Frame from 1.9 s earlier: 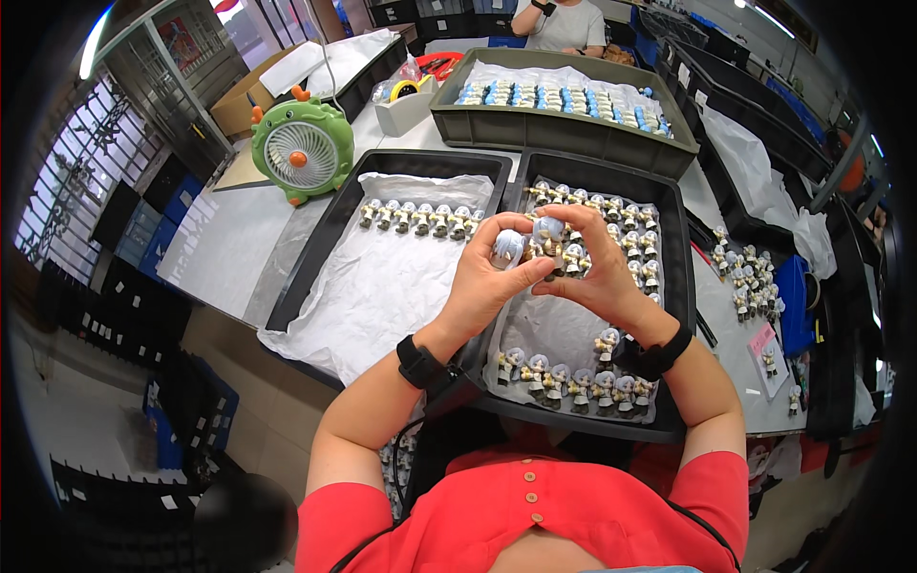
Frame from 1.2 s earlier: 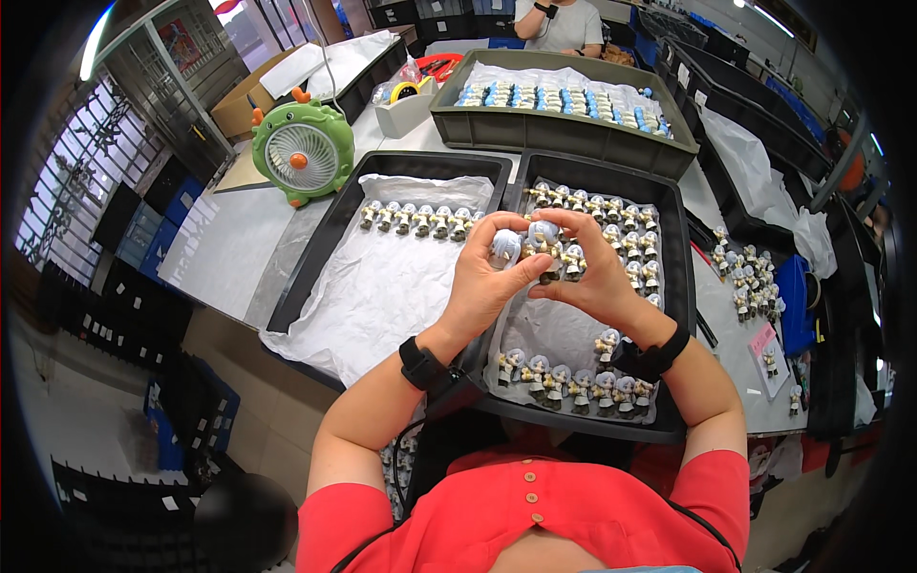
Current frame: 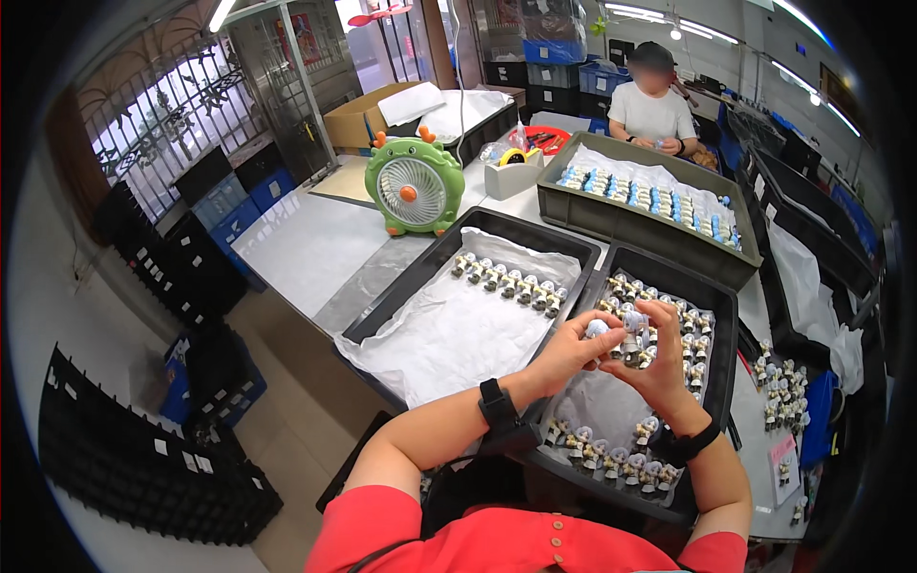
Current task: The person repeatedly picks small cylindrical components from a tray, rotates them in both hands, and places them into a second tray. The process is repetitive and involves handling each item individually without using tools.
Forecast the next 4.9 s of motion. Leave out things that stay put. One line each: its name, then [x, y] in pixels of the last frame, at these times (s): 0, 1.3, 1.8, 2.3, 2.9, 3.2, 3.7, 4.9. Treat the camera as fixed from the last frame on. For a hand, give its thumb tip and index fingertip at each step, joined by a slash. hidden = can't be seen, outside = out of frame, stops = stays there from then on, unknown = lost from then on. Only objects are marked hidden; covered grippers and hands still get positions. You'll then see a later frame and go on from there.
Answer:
white-haired figurine: [598, 334] [599, 345] [601, 330] [376, 268] [442, 353] [504, 346] [536, 322] [537, 320]
white-haired figurine: [635, 331] [629, 335] [617, 319] [367, 323] [442, 341] [510, 343] [540, 321] [549, 325]
white tissue paper sheet: [466, 322] [466, 322] [466, 322] [466, 322] [502, 290] [530, 262] [544, 232] [541, 231]
left hand: [619, 336]/[619, 328] [616, 348]/[627, 337] [616, 334]/[627, 309] [356, 282]/[422, 231] [446, 373]/[468, 344] [517, 368]/[515, 358] [546, 340]/[534, 325] [545, 329]/[526, 299]
right hand: [605, 366]/[639, 305] [600, 373]/[631, 296] [602, 378]/[639, 285] [526, 448]/[509, 411] [564, 240]/[563, 240] [614, 201]/[611, 201] [627, 170]/[627, 170] [615, 175]/[618, 171]

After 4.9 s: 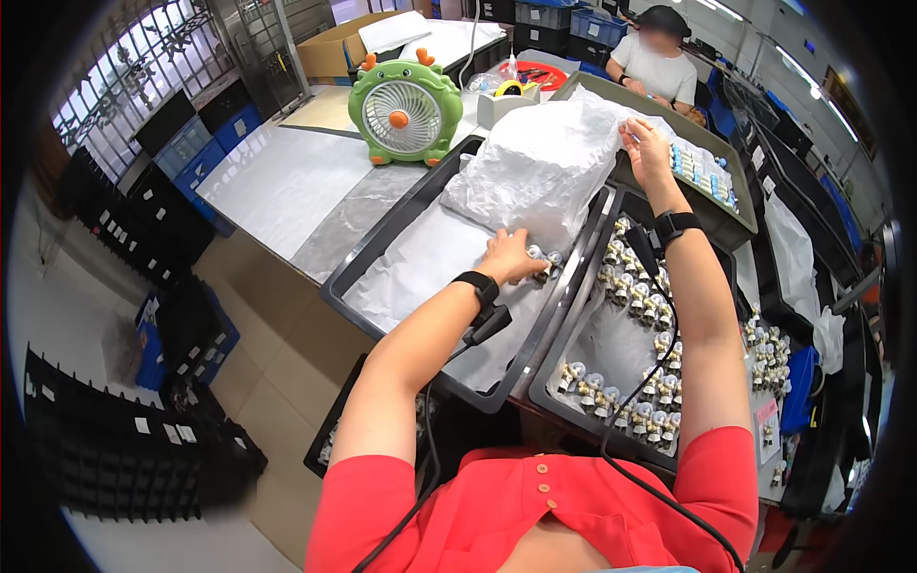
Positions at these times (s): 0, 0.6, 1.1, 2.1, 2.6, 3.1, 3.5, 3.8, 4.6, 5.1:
white tissue paper sheet: [539, 166] [536, 177] [536, 183] [534, 185] stops
left hand: [545, 269]/[523, 236] [533, 257]/[512, 228] [530, 246]/[510, 227] [529, 255]/[524, 237] [520, 242]/[511, 220] [501, 249]/[503, 227] [501, 245]/[493, 231] [520, 253]/[507, 234] [537, 252]/[542, 222] [525, 269]/[516, 229]
right hand: [628, 120]/[630, 116] [627, 131]/[626, 129] [632, 141]/[632, 141] [632, 149]/[631, 148] [630, 151]/[629, 150] [629, 157]/[628, 156] [634, 159]/[633, 159] [632, 159]/[633, 158] [564, 244]/[571, 239] [628, 270]/[627, 252]

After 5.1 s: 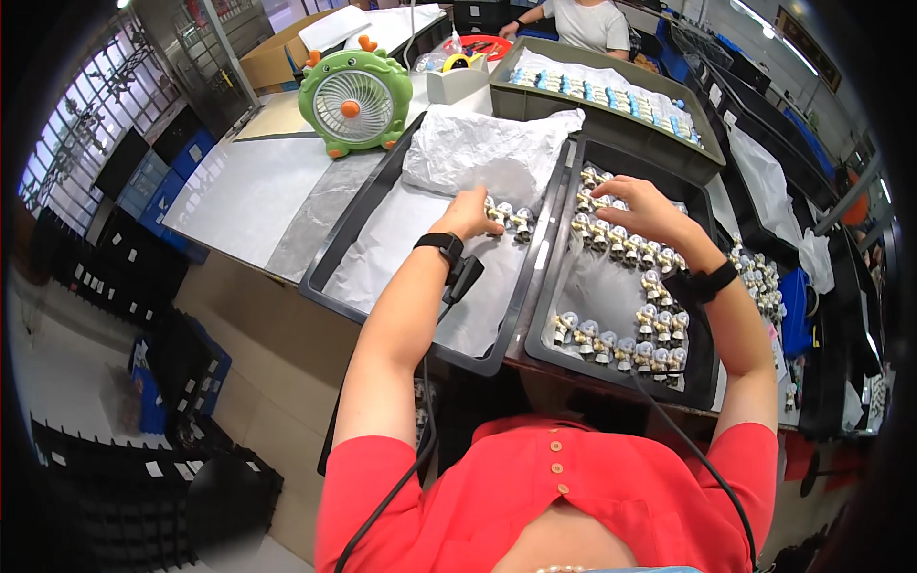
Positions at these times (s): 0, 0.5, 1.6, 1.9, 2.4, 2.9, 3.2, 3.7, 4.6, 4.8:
left hand: [499, 233]/[482, 195] [555, 192]/[550, 167] [601, 208]/[609, 198] [608, 216]/[617, 203] stops
right hand: [601, 214]/[597, 197] [639, 292]/[642, 266] [587, 254]/[606, 190] [598, 256]/[617, 191] [593, 257]/[613, 194] [594, 257]/[613, 197] [595, 258]/[612, 197] [601, 255]/[620, 191] [598, 253]/[614, 194] [596, 252]/[612, 194]

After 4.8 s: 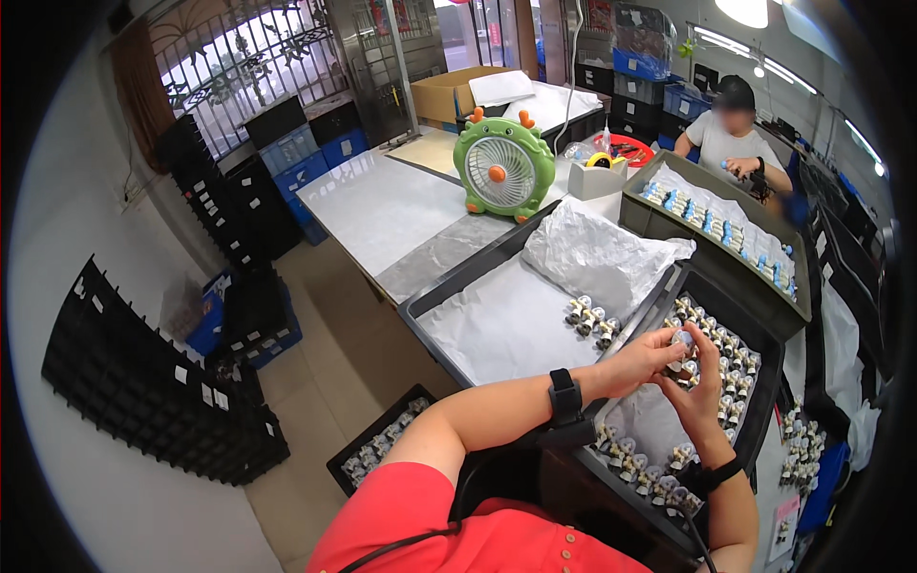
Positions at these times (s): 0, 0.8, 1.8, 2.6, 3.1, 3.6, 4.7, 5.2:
white-haired figurine: [679, 350] [682, 345] [689, 342] [687, 338] [682, 355] [669, 359] [675, 338] [549, 283]
left hand: [684, 344]/[697, 332] [674, 327]/[691, 326] [652, 291]/[627, 259] [676, 343]/[684, 323] [673, 342]/[681, 335] [678, 348]/[691, 344] [673, 334]/[686, 330] [553, 290]/[544, 279]
right hand: [662, 378]/[693, 327] [659, 377]/[699, 319] [665, 369]/[715, 313] [666, 370]/[717, 314] [663, 379]/[712, 320] [656, 384]/[700, 322] [666, 376]/[690, 322] [687, 349]/[701, 314]

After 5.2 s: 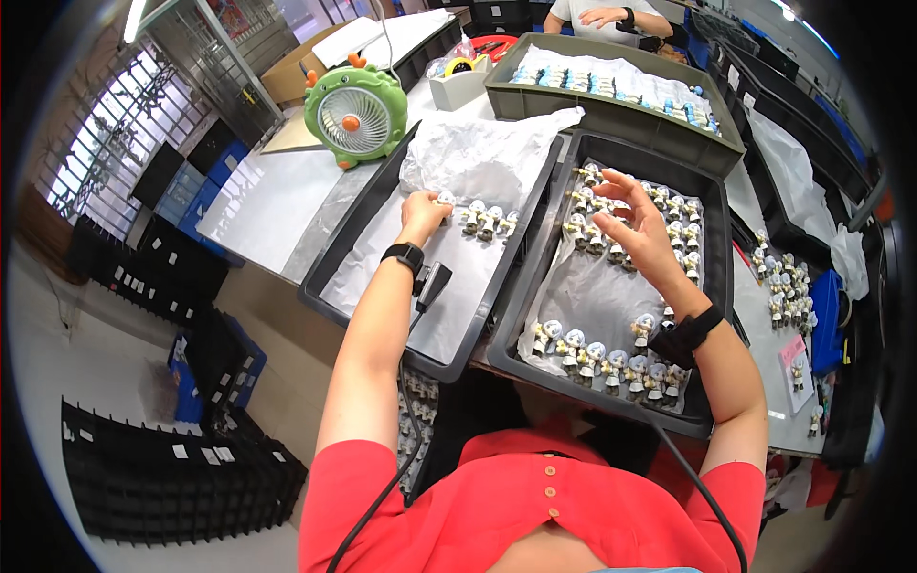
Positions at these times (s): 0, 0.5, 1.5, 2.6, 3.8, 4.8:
left hand: [450, 210]/[439, 203] [460, 214]/[451, 201] [574, 209]/[590, 198] [561, 195]/[585, 199] [568, 194]/[603, 194] [563, 194]/[601, 199]
right hand: [600, 218]/[604, 176] [584, 270]/[576, 248] [584, 229]/[586, 197] [571, 258]/[599, 178] [571, 264]/[599, 179] [572, 264]/[597, 185]

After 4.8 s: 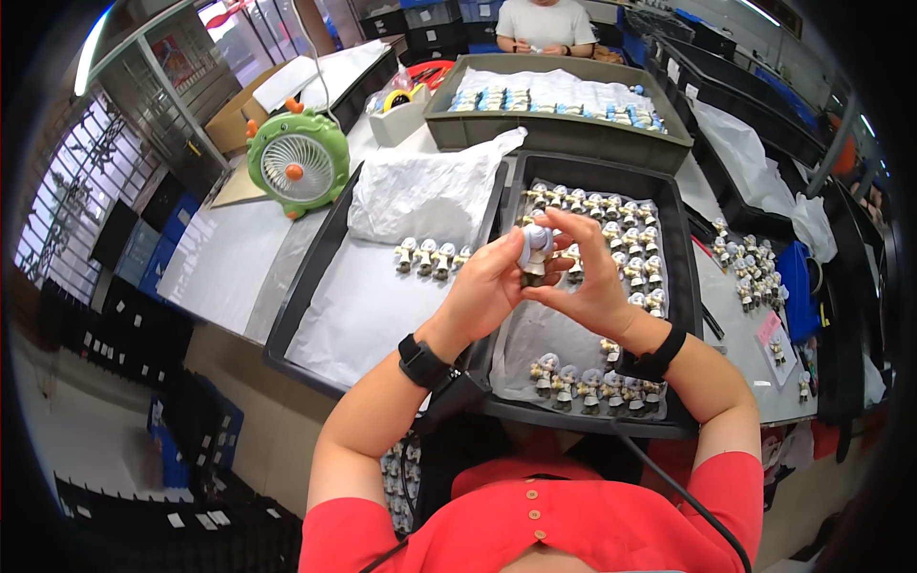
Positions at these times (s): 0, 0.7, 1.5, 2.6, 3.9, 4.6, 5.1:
white-haired figurine: [536, 252] [535, 257] [377, 253] [391, 253] stops
white-haired figurine: hidden hidden hidden [607, 333] [536, 243] [543, 248] [532, 245]
left hand: [515, 225]/[554, 223] [547, 243]/[565, 228] [386, 250]/[369, 244] [380, 214]/[367, 208] [544, 247]/[535, 212] [525, 234]/[539, 210] [545, 249]/[547, 227]
right hand: [533, 293]/[549, 212] [544, 289]/[553, 226] [547, 257]/[548, 211] [611, 361]/[606, 322] [535, 280]/[546, 212] [536, 289]/[560, 209] [542, 278]/[543, 226]

